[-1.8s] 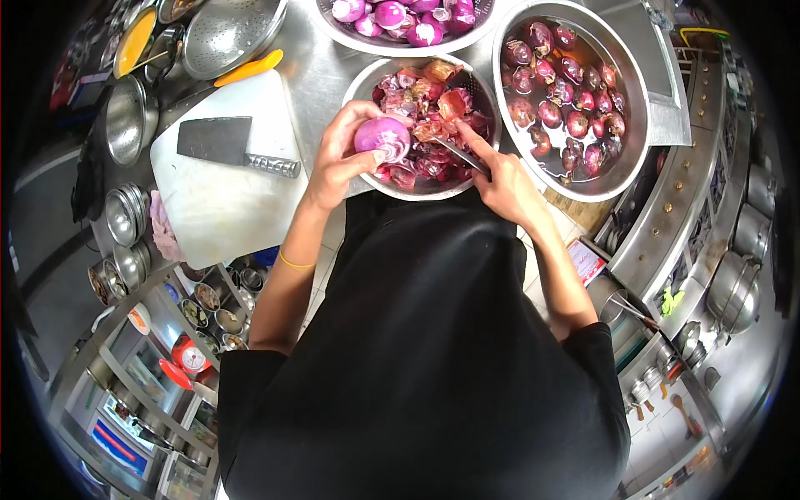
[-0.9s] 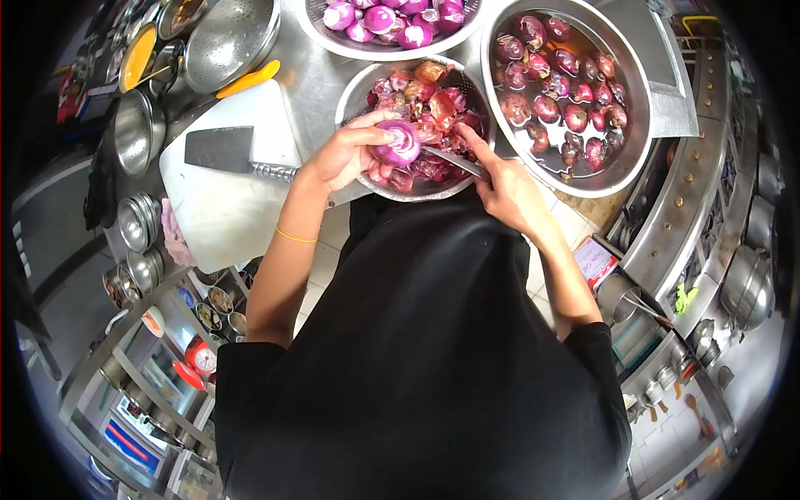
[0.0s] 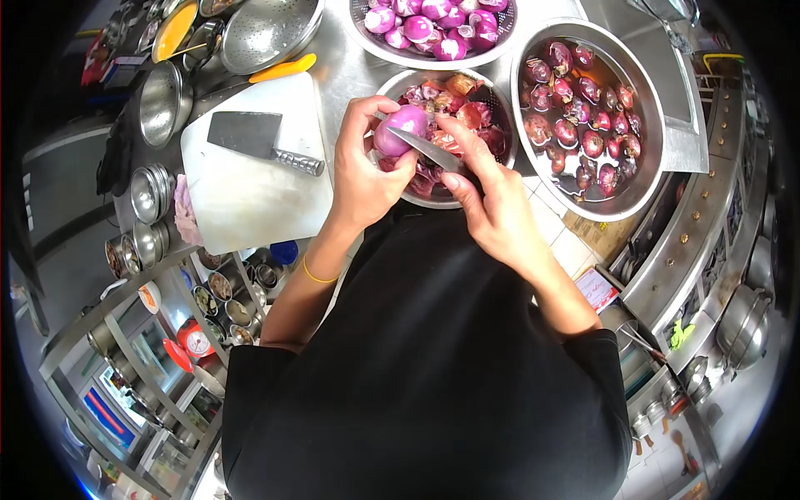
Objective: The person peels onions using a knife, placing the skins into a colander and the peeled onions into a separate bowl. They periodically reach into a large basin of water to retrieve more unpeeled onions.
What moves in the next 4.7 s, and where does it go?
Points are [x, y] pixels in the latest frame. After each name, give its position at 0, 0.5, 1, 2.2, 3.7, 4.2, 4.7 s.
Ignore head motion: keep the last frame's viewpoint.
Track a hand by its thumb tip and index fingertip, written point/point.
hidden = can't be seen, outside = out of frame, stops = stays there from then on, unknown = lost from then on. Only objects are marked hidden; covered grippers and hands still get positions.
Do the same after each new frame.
small paring knife: [440, 156] [441, 164] [481, 156] [479, 170] [523, 161] [485, 131] [460, 154]
peeled purple onion: [401, 131] [404, 140] [389, 127] [375, 128] [463, 140] [415, 135] [413, 143]
left hand: [412, 145]/[397, 104] [407, 164]/[409, 114] [388, 144]/[379, 98] [369, 136]/[357, 101] [477, 148]/[454, 105] [410, 144]/[404, 103] [411, 160]/[398, 112]
right hand: [447, 172]/[444, 116] [451, 187]/[425, 138] [488, 171]/[473, 136] [478, 180]/[505, 138] [542, 172]/[517, 122] [500, 145]/[477, 102] [480, 159]/[449, 117]

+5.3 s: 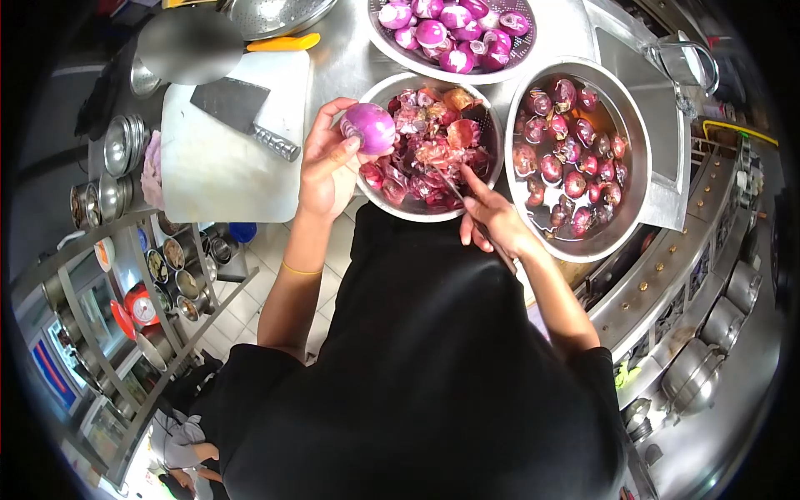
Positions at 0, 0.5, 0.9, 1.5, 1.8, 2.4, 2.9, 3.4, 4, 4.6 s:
small paring knife: [470, 210] [477, 207] [492, 218] [616, 230] [636, 224] [647, 209] [405, 188] [402, 173] [442, 154] [449, 148]
peeled purple onion: [368, 129] [411, 14] [400, 26] stops
red onion: hidden hidden hidden [591, 133] [597, 128] [463, 166] [378, 168] [377, 170] [412, 158] [408, 175]
left hand: [359, 136]/[355, 96] [422, 12]/outside [493, 42]/[506, 23] [585, 133]/[599, 120] [598, 109]/[607, 122] [472, 172]/[455, 132] [374, 167]/[367, 137] [394, 177]/[369, 141] [430, 174]/[397, 148] [434, 186]/[402, 137]
right hand: [468, 195]/[463, 166] [484, 218]/[488, 207] [500, 231]/[498, 224] [616, 249]/[614, 236] [638, 235]/[636, 204] [649, 219]/[647, 195] [418, 206]/[411, 187] [412, 194]/[410, 174] [453, 179]/[440, 157] [454, 159]/[440, 151]

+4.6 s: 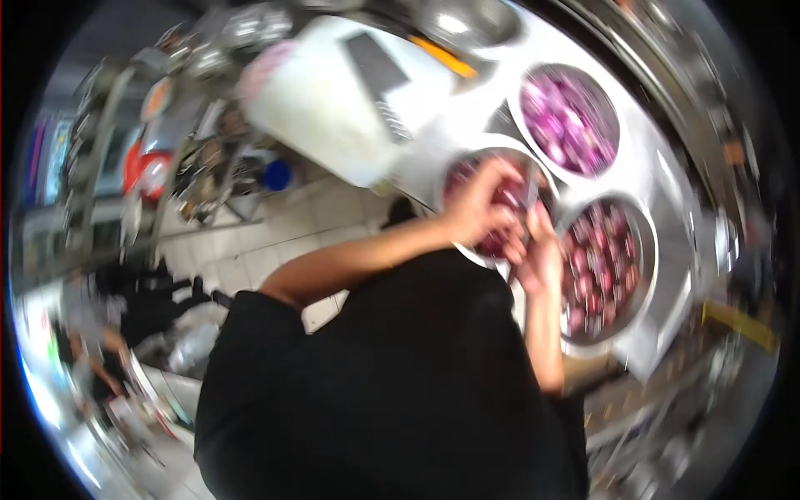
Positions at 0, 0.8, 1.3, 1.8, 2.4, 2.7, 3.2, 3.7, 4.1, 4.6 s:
small paring knife: [531, 200] [531, 187] [528, 201] [504, 198] [535, 182] [528, 191] [537, 199] [512, 190] [539, 198] [514, 207]
red onion: [506, 197] [488, 158] [493, 173] [502, 175] [524, 182] [512, 173] [494, 165] [494, 173] [500, 181] [502, 174]
left hand: [520, 214]/[516, 172] [489, 142]/[508, 146] [491, 153]/[505, 158] [502, 170]/[511, 153] [525, 205]/[535, 160] [512, 157]/[525, 166] [487, 155]/[497, 148] [498, 175]/[498, 151] [495, 169]/[508, 159] [491, 154]/[506, 167]
right hand: [531, 209]/[524, 199] [528, 207]/[549, 190] [527, 219]/[553, 200] [500, 218]/[511, 194] [533, 197]/[534, 177] [536, 200]/[525, 191] [541, 209]/[560, 196] [515, 210]/[523, 180] [542, 210]/[553, 186] [515, 222]/[528, 203]

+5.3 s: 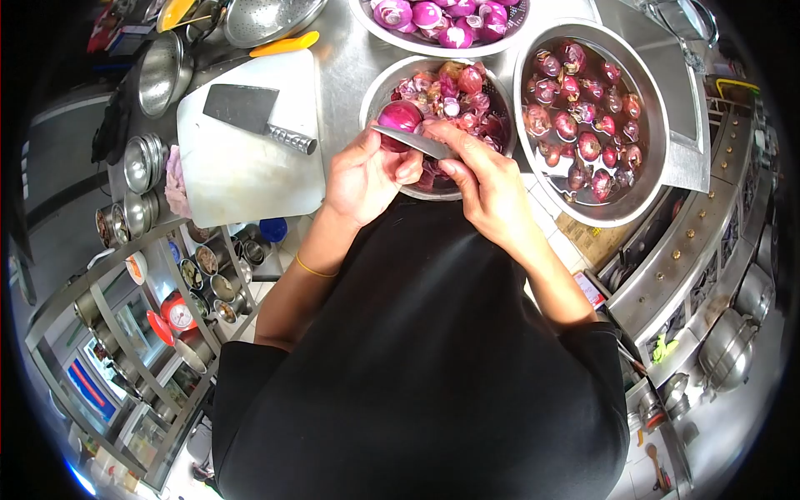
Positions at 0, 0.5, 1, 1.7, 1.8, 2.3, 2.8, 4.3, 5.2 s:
small paring knife: [431, 147] [424, 133] [463, 120] [471, 109] [470, 113] [425, 137] [428, 126] [465, 124] [433, 139]
left hand: [368, 119]/[412, 116] [372, 114]/[418, 113] [387, 124]/[426, 103] [418, 148]/[404, 98] [411, 141]/[396, 100] [423, 141]/[397, 95] [425, 142]/[398, 95] [387, 137]/[397, 103] [414, 148]/[399, 94]
right hand: [446, 155]/[434, 120] [453, 151]/[425, 111] [479, 128]/[468, 83] [485, 119]/[490, 85] [483, 124]/[485, 93] [445, 151]/[425, 109] [448, 143]/[435, 109] [468, 136]/[486, 112] [452, 153]/[445, 118]

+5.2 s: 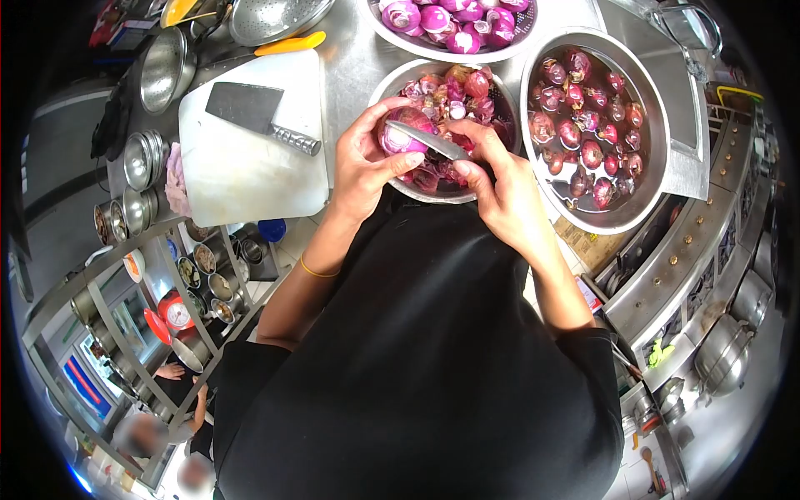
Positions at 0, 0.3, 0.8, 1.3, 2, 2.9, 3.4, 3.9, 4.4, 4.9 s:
small paring knife: [442, 146] [435, 151] [459, 118] [433, 136] [467, 144] [422, 147] [488, 102] [498, 141] [599, 198] [675, 204]
red onion: [405, 134] [407, 135] [412, 141] [415, 134] [396, 130] [404, 132] [411, 135] [400, 112] [441, 0] [401, 17]
left hand: [424, 154]/[409, 99] [427, 156]/[413, 100] [429, 167]/[416, 104] [416, 142]/[415, 94] [396, 139]/[390, 96] [418, 156]/[398, 103] [417, 167]/[401, 102] [387, 124]/[375, 93] [478, 16]/outside [620, 116]/[627, 101]
right hand: [462, 160]/[456, 125] [453, 159]/[438, 118] [473, 136]/[458, 107] [451, 156]/[434, 122] [483, 161]/[504, 111] [444, 161]/[423, 125] [494, 120]/[484, 91] [488, 150]/[506, 121] [598, 215]/[615, 167] [671, 221]/[684, 193]

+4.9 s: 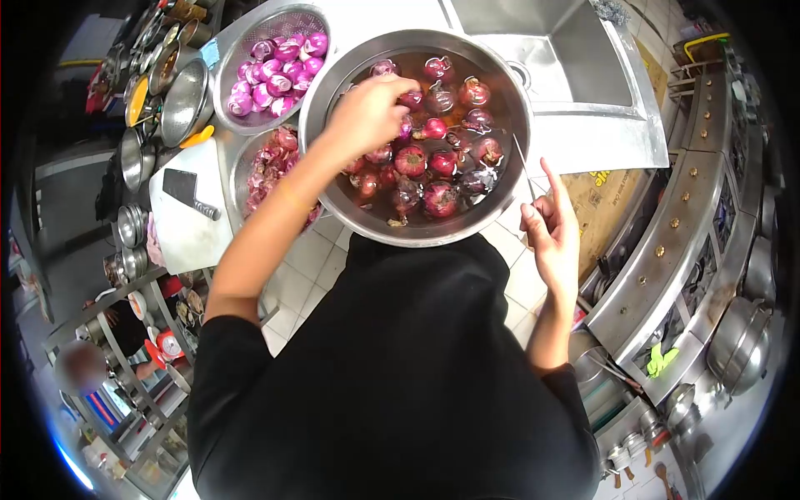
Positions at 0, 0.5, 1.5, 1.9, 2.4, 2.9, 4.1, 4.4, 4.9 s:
small paring knife: [528, 179] [560, 197] [230, 215] [213, 219] [214, 226] [214, 222] [220, 212] [221, 202] [217, 192]
dark brownish-red onion: hidden [442, 83] [209, 204] [188, 205] [190, 209] [194, 200] stops
left hand: [405, 106]/[413, 85] [451, 101]/[436, 58] [199, 208]/[208, 185] [191, 214]/[182, 187] [206, 217]/[176, 198] [202, 212]/[186, 181] [210, 206]/[184, 198] [210, 206]/[188, 185] [208, 205]/[180, 176]
right hand: [524, 204]/[544, 159] [553, 210]/[575, 167] [239, 227]/[231, 194] [213, 232]/[216, 206] [209, 232]/[215, 209] [208, 226]/[217, 200] [213, 209]/[218, 189] [216, 201]/[220, 180] [216, 206]/[220, 181]

